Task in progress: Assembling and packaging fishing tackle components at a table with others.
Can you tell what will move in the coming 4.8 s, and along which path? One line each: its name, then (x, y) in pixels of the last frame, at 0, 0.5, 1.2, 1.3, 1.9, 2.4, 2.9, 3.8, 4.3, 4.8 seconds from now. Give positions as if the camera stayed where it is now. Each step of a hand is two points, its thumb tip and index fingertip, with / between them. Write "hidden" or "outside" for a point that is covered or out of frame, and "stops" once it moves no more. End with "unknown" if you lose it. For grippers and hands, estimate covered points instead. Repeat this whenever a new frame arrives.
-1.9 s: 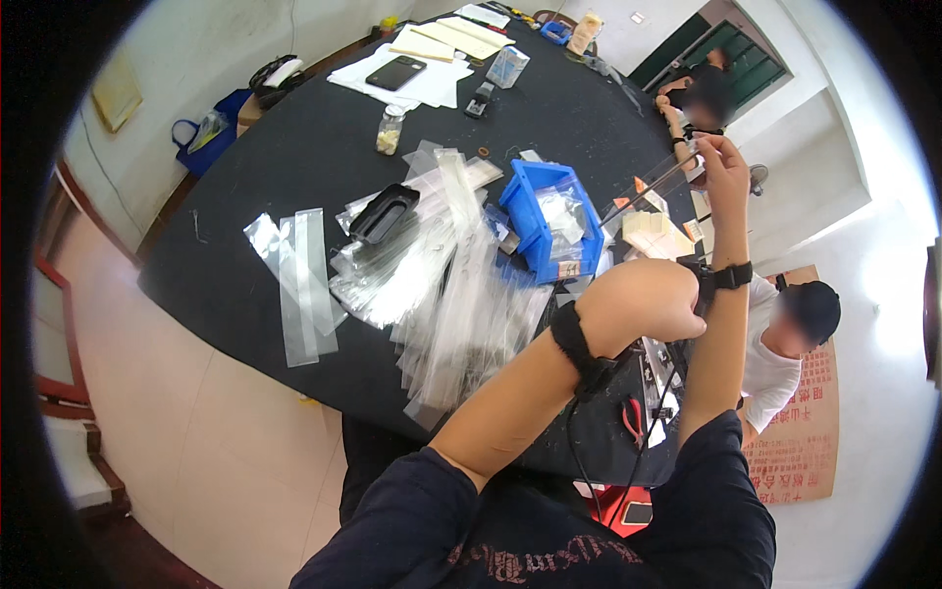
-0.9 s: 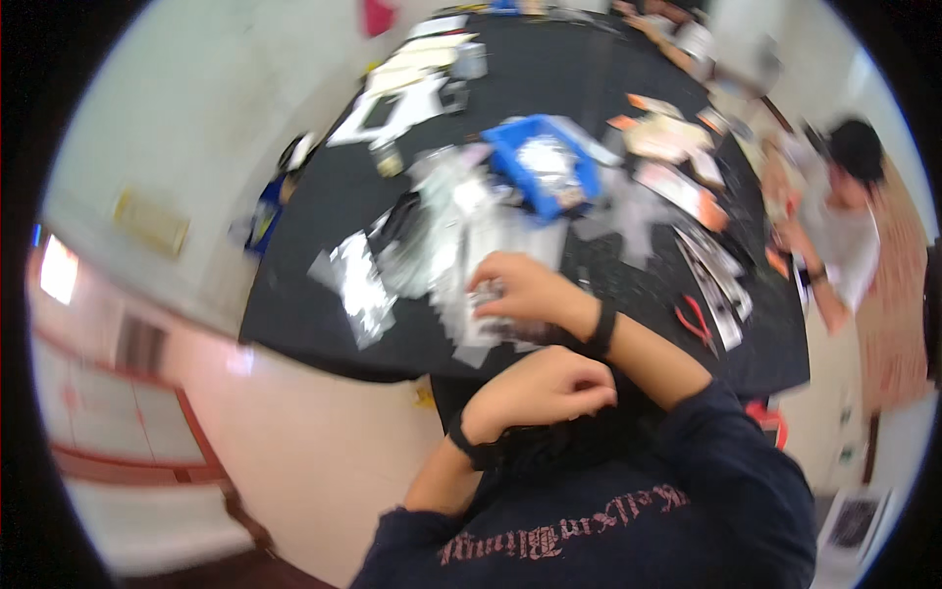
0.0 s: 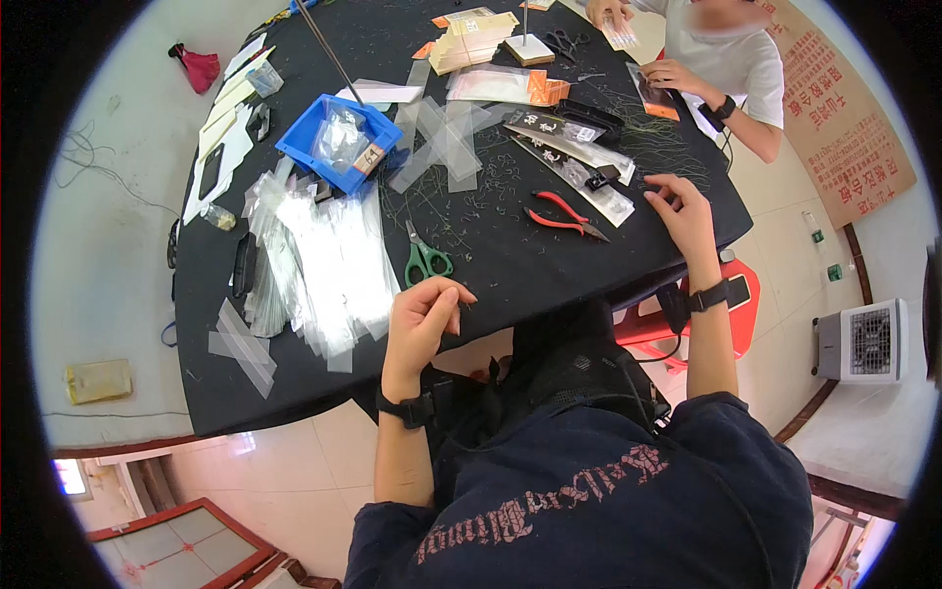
thin green fishing line: hidden hidden hidden hidden hidden hidden hidden (508, 243) (512, 247) (512, 273)
left hand: (453, 289)/(469, 300) (444, 287)/(460, 298) (438, 279)/(454, 289) (439, 279)/(455, 289) (438, 280)/(456, 290) (499, 273)/(502, 262) (510, 281)/(504, 279) (479, 267)/(477, 273) (486, 272)/(484, 280) (500, 280)/(497, 284)
right hand: (650, 196)/(652, 182) (650, 191)/(656, 191) (649, 189)/(654, 187) (650, 188)/(656, 186) (652, 188)/(655, 186) (534, 247)/(541, 245) (522, 266)/(529, 258) (536, 251)/(544, 240) (544, 272)/(544, 263) (526, 280)/(529, 275)

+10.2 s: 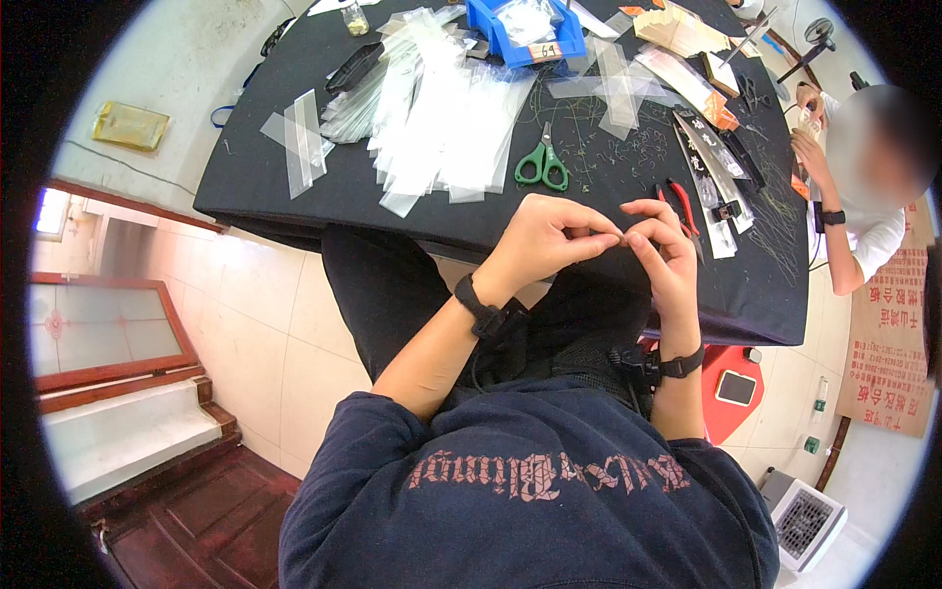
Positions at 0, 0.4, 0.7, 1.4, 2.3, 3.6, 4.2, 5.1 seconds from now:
thin green fishing line: (621, 239) (621, 239) (624, 235) hidden hidden hidden hidden outside
left hand: (608, 244)/(611, 233) (607, 243)/(611, 234) (609, 238)/(613, 230) (606, 237)/(607, 237) (617, 245)/(613, 240) (619, 248)/(616, 241) (618, 248)/(615, 243) (575, 108)/(575, 104)
right hand: (631, 237)/(627, 243) (626, 242)/(628, 245) (629, 240)/(629, 244) outside outside outside outside outside

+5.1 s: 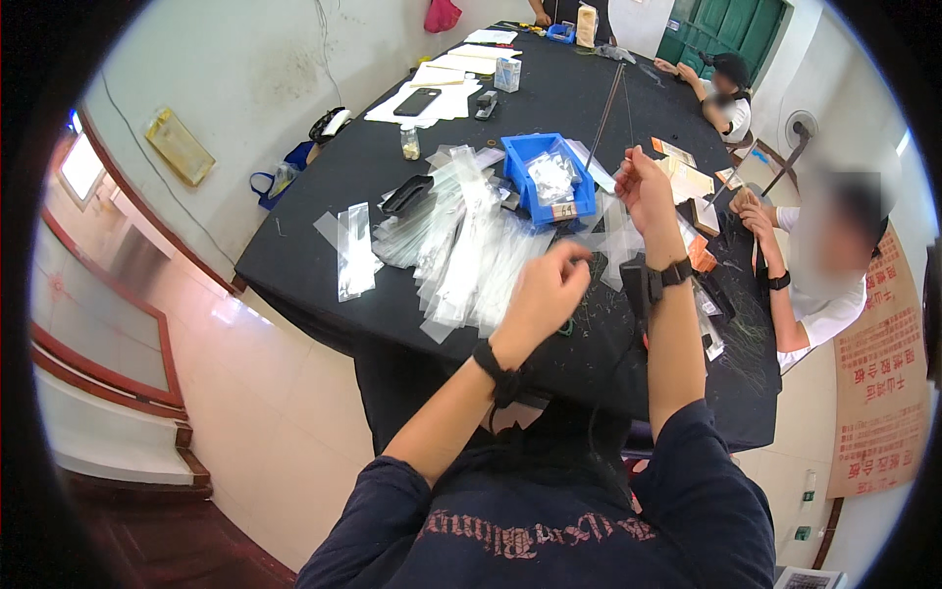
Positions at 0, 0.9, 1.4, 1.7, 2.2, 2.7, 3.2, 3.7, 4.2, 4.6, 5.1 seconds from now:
thin green fishing line: (629, 118) (604, 141) (597, 177) (600, 179) (618, 149) hidden hidden hidden hidden hidden hidden
left hand: (583, 268)/(583, 262) (580, 226)/(595, 248) (554, 213)/(587, 215) (560, 213)/(598, 214) (575, 222)/(578, 201) (593, 237)/(610, 228) (593, 237)/(608, 232) (595, 237)/(610, 233) (581, 211)/(583, 201) (576, 207)/(574, 206) (584, 208)/(582, 210)
right hand: (639, 147)/(627, 154) (627, 182)/(604, 184) (606, 249)/(605, 237) (594, 271)/(593, 259) (612, 215)/(613, 213) (644, 87)/(643, 86) (645, 73)/(640, 73) (649, 69)/(646, 74) (602, 173)/(600, 182) (592, 202)/(593, 205) (595, 205)/(603, 203)

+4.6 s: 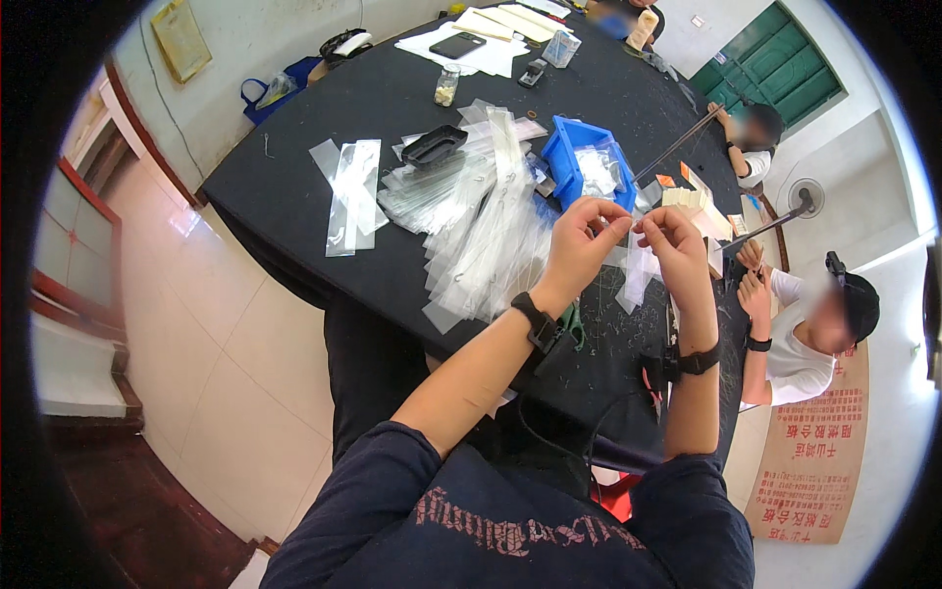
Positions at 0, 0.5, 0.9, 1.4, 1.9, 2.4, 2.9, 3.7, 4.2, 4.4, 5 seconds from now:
thin green fishing line: hidden hidden hidden hidden hidden hidden hidden (697, 152) (681, 155) (669, 168) (630, 211)
left hand: (627, 223)/(623, 220) (634, 227)/(629, 226) (630, 234)/(634, 231) (641, 249)/(642, 246) (643, 249)/(645, 248) (640, 248)/(643, 249) (637, 246)/(643, 249) (627, 236)/(639, 251) (622, 237)/(636, 198) (638, 202)/(663, 166) (620, 192)/(634, 165)
right hand: (644, 223)/(641, 226) (647, 229)/(654, 229) (735, 148)/(730, 147) (731, 110)/(728, 116) (727, 110)/(727, 117) (723, 113)/(725, 123) (704, 132)/(696, 134) (690, 183)/(685, 176) (665, 189)/(663, 177) (655, 183)/(651, 171) (691, 187)/(687, 176)

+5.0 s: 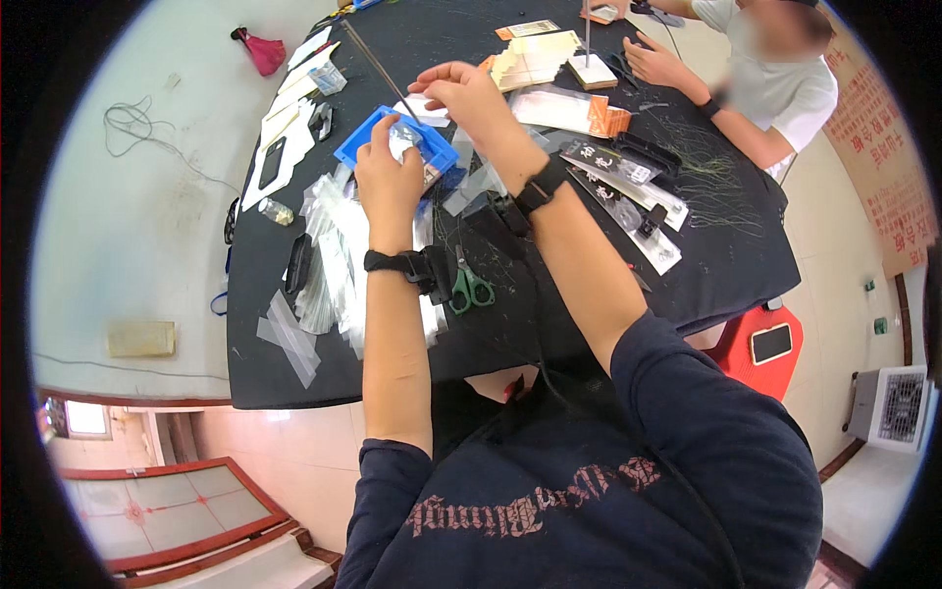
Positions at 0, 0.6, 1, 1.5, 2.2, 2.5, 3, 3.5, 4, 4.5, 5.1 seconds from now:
thin green fishing line: (415, 163) (431, 228) hidden hidden hidden hidden hidden hidden hidden hidden hidden
small clear plastic bag: hidden hidden hidden hidden (539, 163) (534, 137) (533, 92) outside (432, 6) (468, 138) (486, 135)
left hand: (408, 152)/(394, 120) (398, 161)/(380, 124) (403, 164)/(383, 126) (414, 158)/(395, 118) (420, 159)/(398, 119) (421, 162)/(398, 121) (422, 156)/(399, 113) (422, 169)/(399, 123) (425, 162)/(401, 121) (452, 159)/(427, 126) (442, 150)/(423, 127)
right hand: (428, 84)/(418, 80) (697, 251)/(694, 250) (704, 226)/(703, 223) (520, 180)/(542, 174) (536, 147)/(546, 145) (536, 113)/(538, 121) (518, 70)/(528, 72) outside (419, 13)/outside (449, 129)/(460, 116) (483, 124)/(484, 132)

